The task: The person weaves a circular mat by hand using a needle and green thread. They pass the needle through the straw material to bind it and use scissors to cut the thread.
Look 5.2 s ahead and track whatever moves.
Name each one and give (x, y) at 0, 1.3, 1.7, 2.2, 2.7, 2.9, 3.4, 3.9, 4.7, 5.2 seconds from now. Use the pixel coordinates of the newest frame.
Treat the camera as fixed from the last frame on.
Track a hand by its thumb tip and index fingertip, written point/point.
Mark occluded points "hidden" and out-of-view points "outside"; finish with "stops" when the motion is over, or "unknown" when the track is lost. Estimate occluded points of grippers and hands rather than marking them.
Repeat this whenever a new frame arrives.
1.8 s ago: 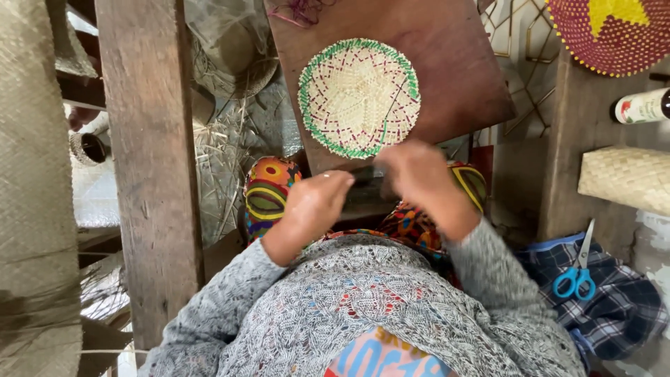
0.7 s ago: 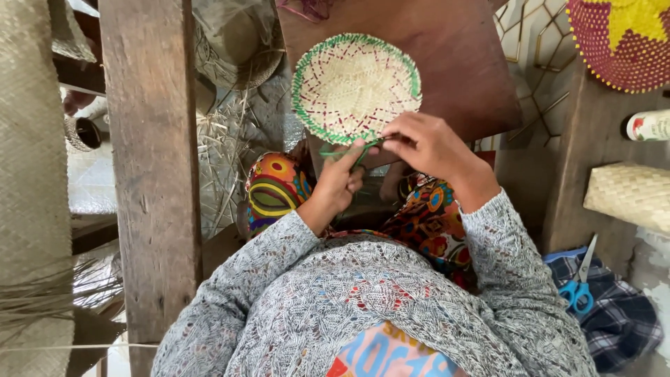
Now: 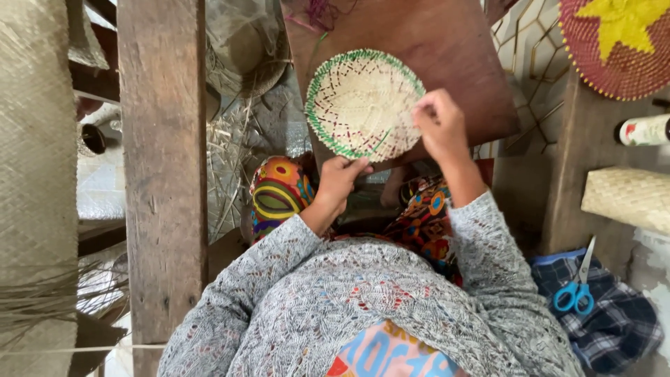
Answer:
long green thread strip: (351, 164) (353, 184) (454, 153) (346, 195) (393, 186) (391, 193) (387, 200) (383, 211) (379, 225) (362, 227)
left hand: (366, 158)/(364, 163) (338, 181)/(336, 183) (239, 126)/(237, 126) (342, 133)/(353, 125) (375, 190)/(384, 177) (387, 194)/(394, 191) (380, 197)/(382, 196) (380, 209)/(380, 204) (378, 226)/(384, 218) (365, 228)/(366, 225)
right hand: (415, 112)/(416, 105) (377, 194)/(377, 169) (473, 174)/(466, 175) (364, 242)/(356, 238) (407, 185)/(411, 177) (389, 198)/(390, 197) (395, 199)/(392, 193) (385, 210)/(385, 212) (383, 223)/(387, 226) (371, 226)/(374, 228)

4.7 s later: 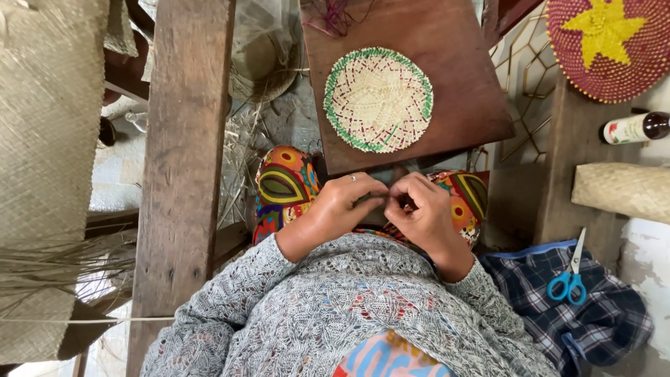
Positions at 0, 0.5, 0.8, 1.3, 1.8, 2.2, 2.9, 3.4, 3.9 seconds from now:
long green thread strip: (385, 197) (368, 201) (366, 179) (352, 174) (348, 174) (354, 174) (358, 173) (354, 176) (360, 161)
left hand: (384, 198)/(390, 189) (371, 202)/(373, 198) (361, 181)/(362, 177) (347, 172)/(344, 167) (342, 173)/(340, 168) (349, 174)/(346, 170) (351, 174)/(349, 170) (355, 175)/(349, 171) (357, 186)/(353, 181)
right hand: (389, 196)/(392, 198) (377, 201)/(379, 202) (395, 177)/(382, 162) (367, 177)/(362, 173) (362, 177)/(356, 172) (369, 176)/(363, 172) (371, 176)/(364, 172) (361, 179)/(356, 179) (367, 178)/(361, 176)

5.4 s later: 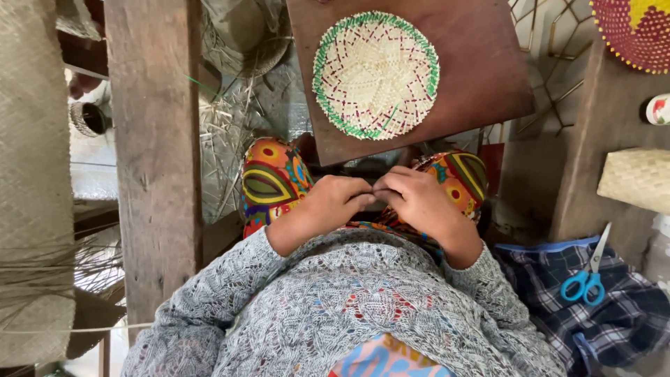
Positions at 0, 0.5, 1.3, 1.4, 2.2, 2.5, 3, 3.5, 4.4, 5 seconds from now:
blue-handled scissors: (590, 271) (590, 271) (477, 223) (445, 198) (406, 153) (403, 151) (398, 150) (407, 149) (472, 103) (466, 78)
thin metal needle: hidden hidden (405, 57) (405, 57) (416, 68) (413, 67) (413, 66) (411, 66) hidden hidden
long green thread strip: (373, 193) (362, 173) (348, 144) (349, 141) (354, 130) (353, 131) (352, 133) (352, 134) (351, 119) (348, 116)
short green thread piece: (389, 118) (389, 118) (389, 118) (389, 118) (392, 119) (392, 119) (392, 119) (394, 117) (383, 79) hidden
left hand: (374, 194)/(375, 192) (347, 144)/(355, 145) (378, 81)/(394, 72) (380, 78)/(398, 70) (406, 97)/(404, 98) (407, 97)/(404, 97) (406, 97)/(403, 96) (404, 98)/(401, 97) (388, 52)/(382, 49) (362, 46)/(380, 49)
right hand: (376, 190)/(379, 191) (512, 224)/(525, 211) (475, 237)/(483, 203) (443, 213)/(443, 182) (414, 165)/(408, 136) (412, 160)/(402, 131) (403, 163)/(403, 137) (418, 158)/(407, 133) (471, 114)/(482, 101) (447, 78)/(448, 69)

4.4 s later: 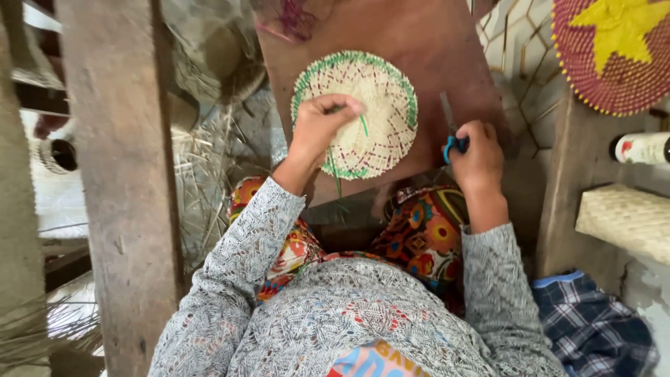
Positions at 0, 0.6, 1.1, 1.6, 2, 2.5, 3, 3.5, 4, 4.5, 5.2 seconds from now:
round woven straw mat with green rim: (354, 115) (354, 115) (354, 115) (354, 115) (354, 115) (354, 115) (354, 115) (354, 115) (354, 115) (354, 147) (339, 145)
blue-handled scissors: (452, 133) (444, 120) (449, 124) stops
thin metal needle: hidden hidden hidden (405, 191) (400, 189) (401, 206) (391, 197) hidden hidden hidden (364, 237)
long green thread strip: (334, 171) (331, 180) (367, 214) (368, 225) (368, 218) (356, 228) (369, 218) (360, 231) (388, 213) (385, 227) (367, 266)
left hand: (367, 107)/(361, 102) (341, 114)/(359, 116) (364, 200)/(382, 208) (359, 234)/(370, 212) (366, 223)/(367, 217) (365, 210)/(372, 213) (373, 223)/(368, 215) (366, 195)/(363, 187) (331, 202)/(326, 179) (354, 229)/(358, 214) (346, 196)/(348, 193)
right hand: (452, 149)/(462, 137) (427, 134)/(427, 128) (375, 195)/(375, 191) (391, 207)/(391, 209) (382, 205)/(382, 206) (375, 209)/(382, 203) (374, 205)/(376, 207) (356, 223)/(362, 215) (391, 192)/(397, 190) (392, 199)/(397, 197) (361, 251)/(363, 247)

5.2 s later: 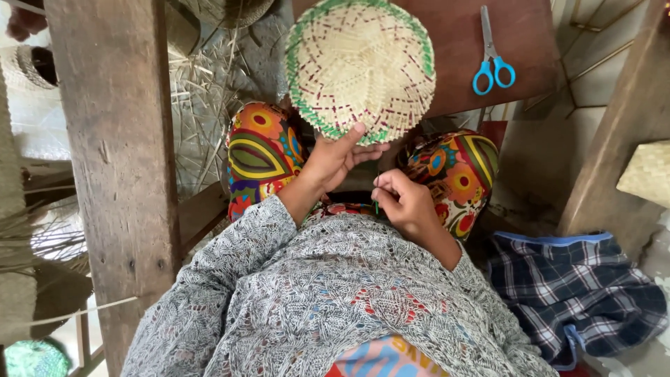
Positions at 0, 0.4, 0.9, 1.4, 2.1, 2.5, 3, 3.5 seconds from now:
round woven straw mat with green rim: (360, 69) (355, 66) (357, 66) (356, 68) (356, 66) (357, 68) (358, 41) (359, 39)
thin metal needle: (378, 173) (377, 168) (377, 164) (375, 162) (378, 159) (386, 145) (396, 99) (393, 85)
long green thread strip: (377, 206) (374, 202) (376, 203) (370, 203) (374, 199) (378, 178) (382, 146) (369, 131)
left hand: (364, 124)/(366, 122) (360, 120)/(365, 117) (363, 119)/(368, 116) (362, 127)/(366, 122) (366, 125)/(367, 116) (366, 130)/(364, 117) (372, 97)/(369, 87) (367, 102)/(372, 109)
right hand: (372, 190)/(374, 186) (373, 186)/(373, 181) (372, 188)/(371, 181) (369, 187)/(369, 180) (370, 174)/(370, 166) (384, 152)/(391, 146) (406, 91)/(412, 75) (403, 67)/(410, 56)

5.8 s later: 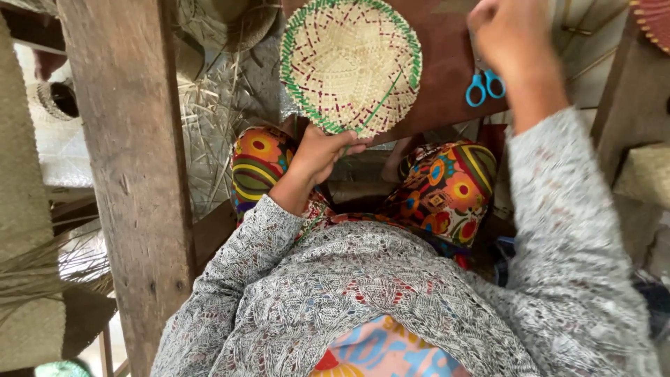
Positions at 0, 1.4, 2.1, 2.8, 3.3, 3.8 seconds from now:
long green thread strip: hidden (397, 77) (415, 66) (429, 98) (426, 68) (417, 30)
left hand: (356, 132)/(334, 148) (357, 132)/(349, 144) (353, 135)/(354, 126) (357, 139)/(358, 128) (364, 135)/(366, 130) (361, 124)/(360, 123)

